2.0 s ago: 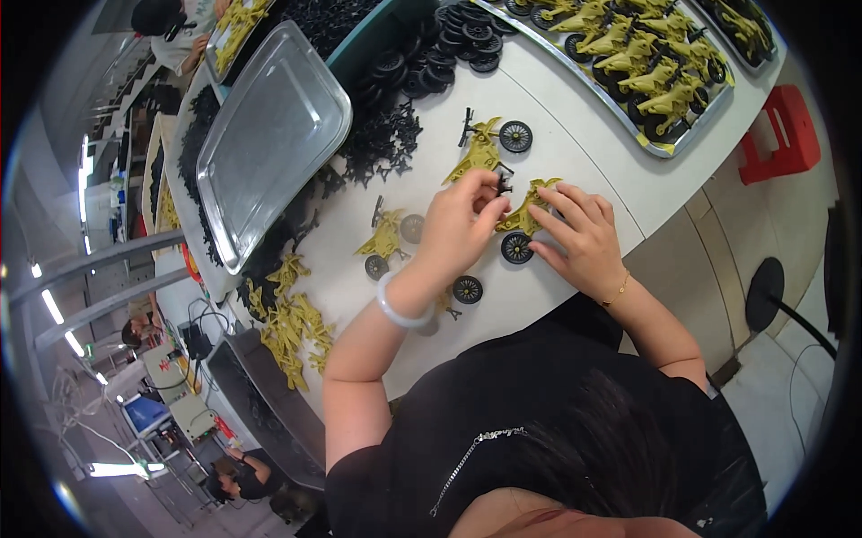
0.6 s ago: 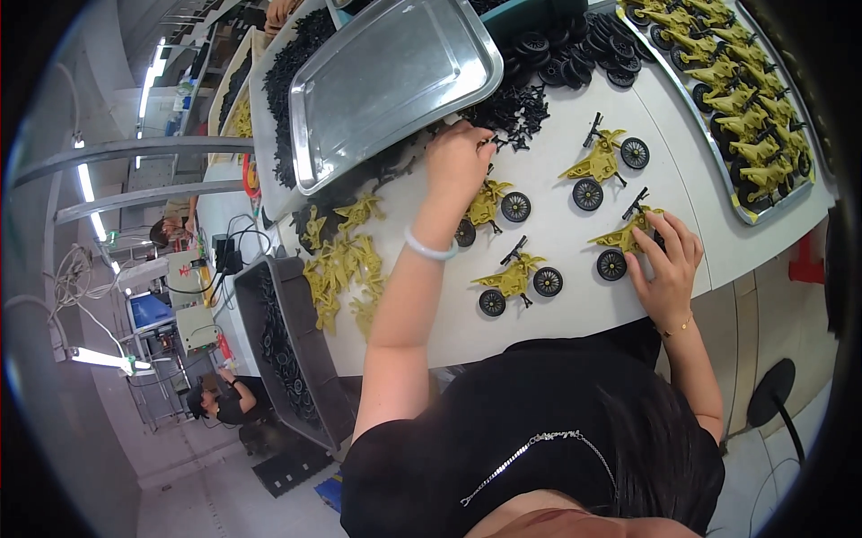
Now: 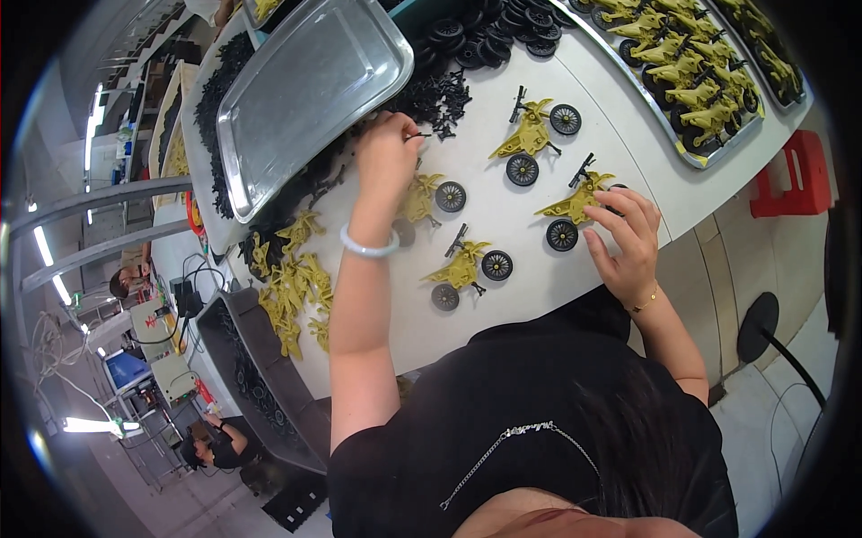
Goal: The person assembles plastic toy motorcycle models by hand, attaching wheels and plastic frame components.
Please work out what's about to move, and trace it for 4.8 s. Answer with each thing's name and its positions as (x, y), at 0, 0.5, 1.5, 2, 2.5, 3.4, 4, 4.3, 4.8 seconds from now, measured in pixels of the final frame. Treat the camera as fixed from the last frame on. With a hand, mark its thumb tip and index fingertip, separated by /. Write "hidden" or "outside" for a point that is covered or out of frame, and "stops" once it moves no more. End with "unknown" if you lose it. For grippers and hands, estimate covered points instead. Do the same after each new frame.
small black kickstand: (418, 134) (595, 240) (603, 222) (607, 214) (602, 215) (592, 216) stops
yellow motorcycle half shell: hidden hidden hidden (322, 334) (332, 326) (379, 284) (412, 205) stops
left hand: (422, 143)/(414, 136) (567, 256)/(574, 235) (576, 255)/(581, 215) (527, 243)/(522, 214) (351, 337)/(329, 327) (395, 308)/(368, 292) (426, 230)/(409, 203) (424, 240)/(408, 213) (430, 236)/(410, 215)
right hand: (589, 231)/(590, 210) (591, 254)/(601, 255) (602, 226)/(613, 234) (611, 217)/(627, 220) (554, 213)/(564, 214) (453, 224)/(459, 216) (450, 222)/(460, 222) stops

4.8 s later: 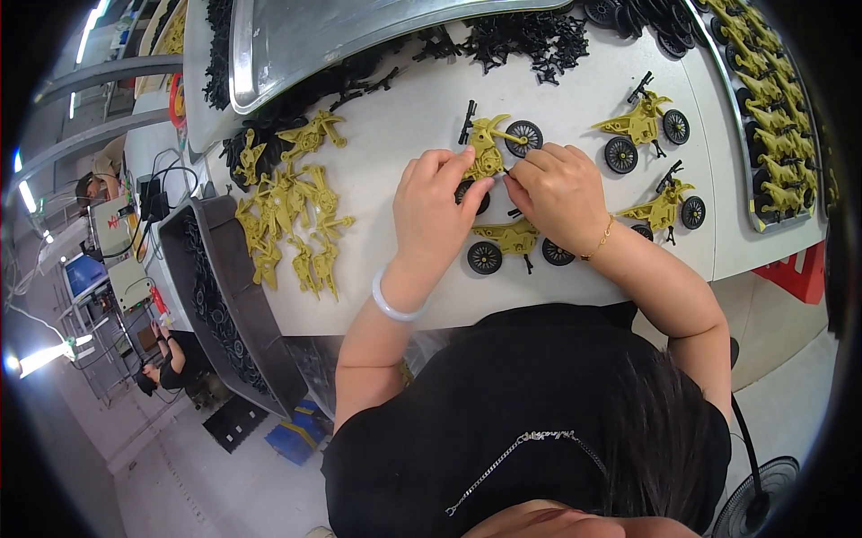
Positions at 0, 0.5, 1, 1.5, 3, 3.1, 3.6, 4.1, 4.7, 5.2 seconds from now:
yellow toy motorcycle: (486, 156) (473, 157) (470, 184) (463, 180) (524, 211) (535, 222) (568, 217) hidden hidden hidden
yellow motorcycle half shell: (483, 152) (472, 152) (469, 180) (463, 175) (551, 219) (562, 232) (594, 231) hidden hidden hidden
left hand: (487, 186)/(470, 154) (474, 170)/(447, 148) (485, 204)/(481, 170) (482, 199)/(479, 167) (480, 234)/(477, 213) (500, 246)/(497, 224) (525, 239)/(522, 218) (500, 234)/(502, 208) (452, 222)/(450, 208) (383, 223)/(374, 210)
right hand: (514, 182)/(527, 185) (517, 185)/(521, 181) (521, 223)/(514, 202) (505, 224)/(523, 189) (559, 241)/(559, 184) (574, 251)/(571, 206) (613, 224)/(603, 195) unknown

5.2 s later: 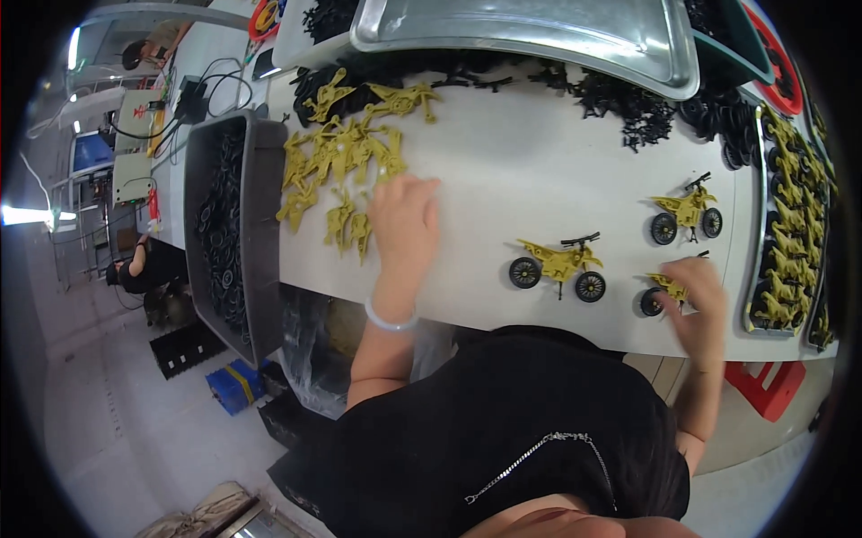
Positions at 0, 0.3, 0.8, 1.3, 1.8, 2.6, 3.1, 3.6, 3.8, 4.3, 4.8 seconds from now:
yellow toy motorcycle: (559, 262) (556, 264) (569, 249) (577, 241) (570, 236) (574, 236) (573, 234) (574, 233) (572, 232) (561, 255) (564, 262)
yellow motorcycle half shell: (361, 231) (364, 225) (369, 215) (444, 228) (515, 215) (587, 232) (584, 231) (585, 229) (584, 229) (576, 253) (580, 260)
left hand: (440, 206)/(437, 191) (391, 189)/(367, 164) (365, 236)/(362, 228) (439, 250)/(425, 224) (497, 244)/(491, 210) (554, 260)/(570, 239) (550, 257)/(566, 244) (553, 251)/(571, 243) (549, 251)/(567, 229) (559, 278)/(560, 222) (569, 273)/(567, 229)
right hand: (670, 300)/(678, 270) (577, 302)/(574, 269) (593, 289)/(595, 262) (576, 282)/(587, 274) (577, 273)/(584, 268) (574, 274)/(581, 272) (575, 273)/(583, 273) (576, 271)/(583, 270) (579, 271)/(585, 272) (583, 295)/(587, 284) (585, 293)/(593, 289)

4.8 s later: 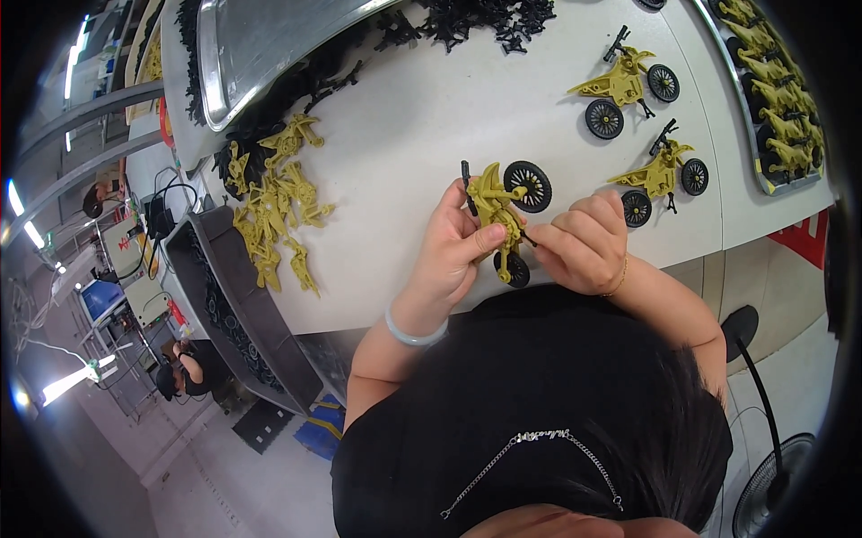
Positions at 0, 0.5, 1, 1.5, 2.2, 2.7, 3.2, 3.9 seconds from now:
yellow toy motorcycle: (497, 215) (494, 219) (497, 216) (494, 218) (528, 225) (550, 220) (549, 236) (535, 227)
yellow motorcycle half shell: (494, 213) (493, 216) (496, 213) (493, 216) (528, 231) (549, 227) (549, 241) (535, 231)
left hand: (502, 227)/(489, 177) (504, 233)/(494, 185) (505, 229)/(499, 180) (505, 231)/(497, 187) (517, 253)/(489, 194) (499, 244)/(495, 209) (509, 261)/(513, 213) (479, 240)/(490, 212)
right hand: (536, 237)/(536, 232) (535, 240)/(532, 226) (536, 232)/(535, 218) (534, 240)/(527, 224) (557, 228)/(561, 195) (583, 240)/(594, 200) (574, 263)/(583, 211) (563, 245)/(582, 212)

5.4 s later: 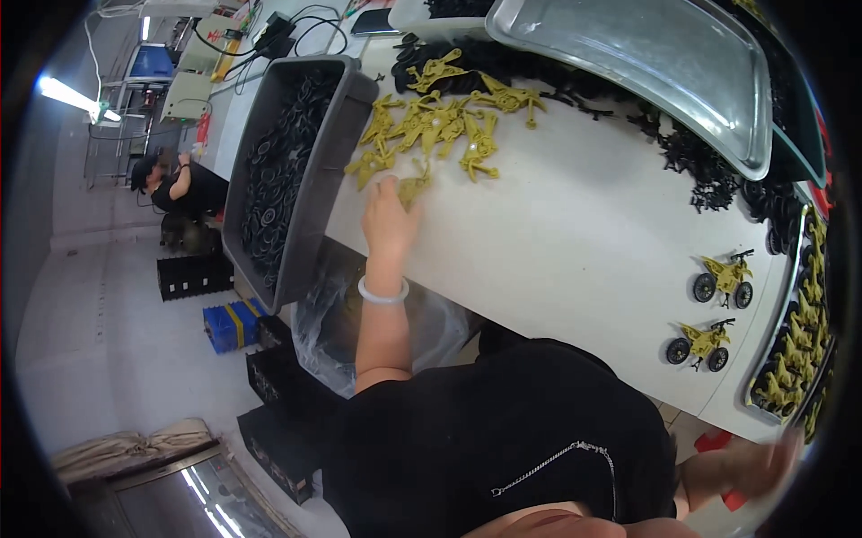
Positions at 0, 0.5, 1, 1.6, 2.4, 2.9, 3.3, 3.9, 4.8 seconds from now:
yellow toy motorcycle: (726, 277) (726, 277) (726, 277) (706, 270) (697, 276) (665, 293) (663, 313) (670, 340) hidden
yellow motorcycle half shell: (412, 187) (522, 213) (594, 227) (714, 266) (703, 275) (669, 291) (664, 314) (670, 341) hidden
left hand: (417, 196)/(402, 176) (513, 248)/(508, 207) (567, 251)/(575, 220) (684, 276)/(698, 247) (676, 280)/(673, 252) (658, 312)/(666, 278) (640, 328)/(655, 282) (632, 338)/(656, 317) (411, 155)/(406, 139)

